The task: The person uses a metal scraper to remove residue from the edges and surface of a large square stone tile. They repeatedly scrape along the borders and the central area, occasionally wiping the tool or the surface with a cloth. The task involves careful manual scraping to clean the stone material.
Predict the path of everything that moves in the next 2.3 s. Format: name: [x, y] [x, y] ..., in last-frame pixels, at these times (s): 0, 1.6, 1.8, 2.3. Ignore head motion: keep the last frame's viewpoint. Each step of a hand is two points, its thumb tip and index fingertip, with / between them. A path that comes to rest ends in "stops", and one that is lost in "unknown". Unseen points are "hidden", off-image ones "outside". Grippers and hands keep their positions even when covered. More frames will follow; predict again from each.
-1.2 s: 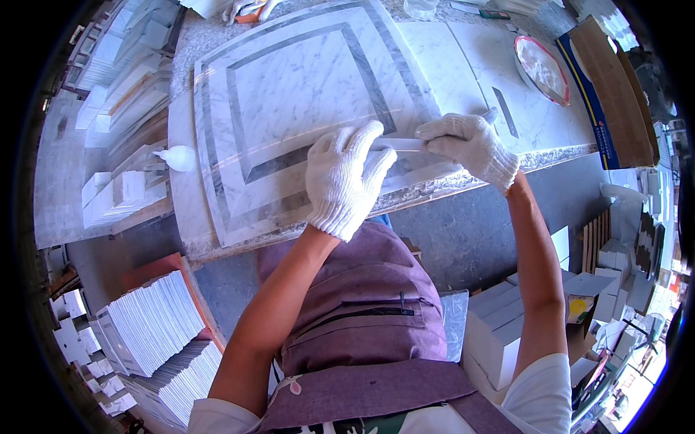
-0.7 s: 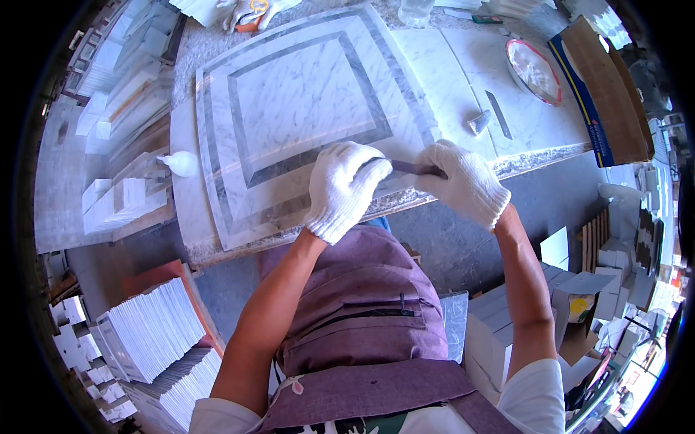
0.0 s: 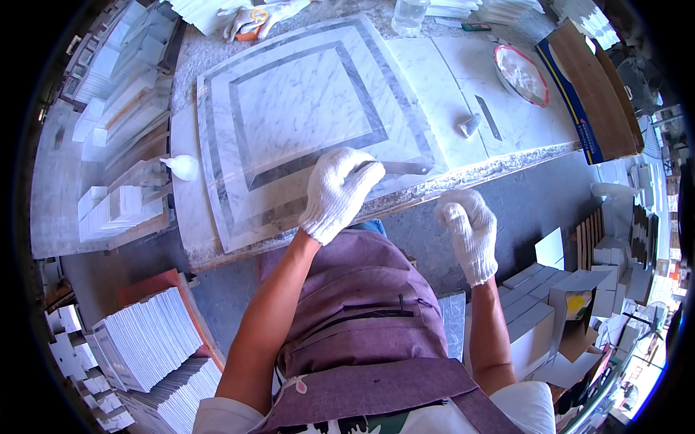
thin flat metal scraper: [394, 167] [395, 153] stops
left hand: [375, 170]/[372, 167] [378, 151]/[375, 145] [376, 151]/[368, 146] [378, 153]/[367, 152]
right hand: [441, 209]/[444, 199] [423, 145]/[414, 141] stops

